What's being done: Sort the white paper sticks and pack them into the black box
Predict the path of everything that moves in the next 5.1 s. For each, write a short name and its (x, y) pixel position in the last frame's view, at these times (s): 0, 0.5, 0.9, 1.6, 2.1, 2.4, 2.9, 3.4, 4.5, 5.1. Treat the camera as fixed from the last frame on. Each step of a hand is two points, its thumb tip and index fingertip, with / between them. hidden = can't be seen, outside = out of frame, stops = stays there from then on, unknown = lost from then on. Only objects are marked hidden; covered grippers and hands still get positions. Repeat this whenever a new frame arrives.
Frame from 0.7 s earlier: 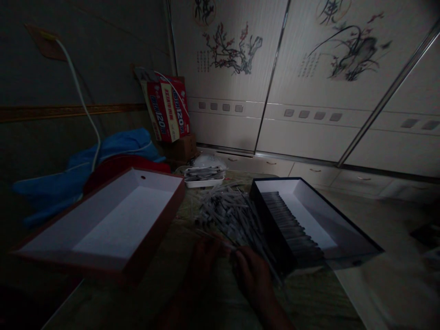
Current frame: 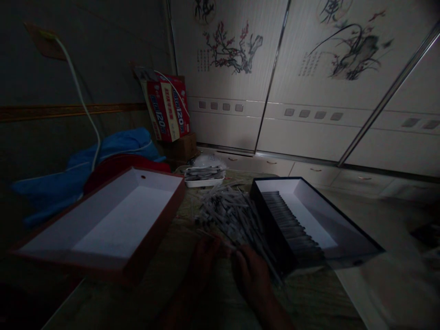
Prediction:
bundle of white paper sticks: (230, 247) (232, 247) (230, 246) (231, 248) (231, 246) (232, 247) (231, 247) (233, 250) (232, 252) (243, 250)
right hand: (239, 255)/(235, 261) (242, 248)/(236, 274) (239, 253)/(236, 260) (238, 254)/(234, 264) (241, 251)/(235, 260) (240, 252)/(237, 263) (238, 254)/(235, 261) (241, 249)/(235, 269) (241, 248)/(230, 255) (251, 243)/(246, 250)

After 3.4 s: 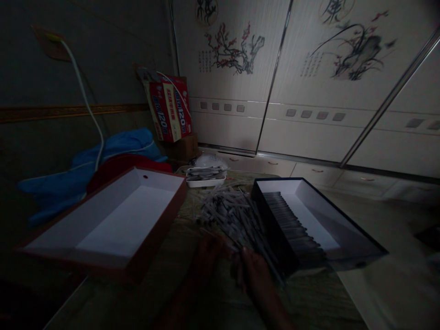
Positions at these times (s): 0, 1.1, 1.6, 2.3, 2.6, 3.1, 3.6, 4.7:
bundle of white paper sticks: (234, 250) (233, 252) (245, 250) (237, 249) (234, 248) (228, 250) (232, 251) (228, 253)
left hand: (223, 238)/(223, 241) (227, 241)/(226, 248) (228, 241)/(230, 238) (221, 227)/(222, 226) (208, 233)/(210, 230) (208, 233)/(208, 234) (209, 235)/(211, 238) (208, 234)/(206, 238)
right hand: (243, 249)/(236, 269) (243, 248)/(232, 255) (252, 243)/(248, 250) unknown

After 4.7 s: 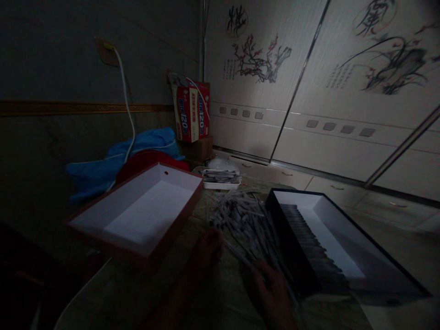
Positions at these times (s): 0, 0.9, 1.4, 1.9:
left hand: (223, 236)/(221, 240) (225, 236)/(227, 243) (228, 237)/(228, 245) (225, 234)/(227, 241)
right hand: (251, 270)/(246, 270) (241, 274)/(237, 275) unknown

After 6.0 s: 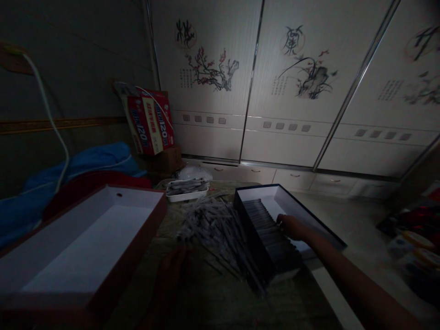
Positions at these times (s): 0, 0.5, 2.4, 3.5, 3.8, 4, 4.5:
bundle of white paper sticks: hidden hidden (230, 288) (202, 255) (213, 261) stops
left hand: (187, 246)/(189, 251) (187, 247)/(190, 251) (222, 287)/(227, 283) (190, 251)/(193, 254) stops

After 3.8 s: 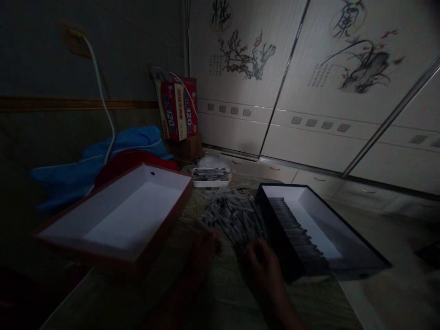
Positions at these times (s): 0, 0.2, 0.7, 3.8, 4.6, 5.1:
bundle of white paper sticks: (237, 247) (240, 251) (240, 249) (221, 233) (229, 242) (232, 241)
left hand: (216, 233)/(219, 235) (218, 235)/(219, 237) (217, 233)/(216, 236) (206, 232)/(205, 232) (216, 233)/(216, 235) (218, 233)/(217, 234)
right hand: (248, 248)/(247, 253) (255, 248)/(254, 254) (254, 253)/(249, 249) (233, 241)/(228, 240) (246, 246)/(243, 244) (247, 251)/(245, 245)

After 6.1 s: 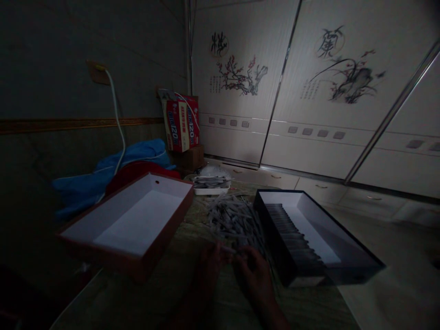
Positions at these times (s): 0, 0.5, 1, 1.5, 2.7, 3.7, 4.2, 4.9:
right hand: (239, 258)/(238, 255) (239, 257)/(238, 254) (239, 257)/(237, 256) (241, 255)/(240, 269) stops

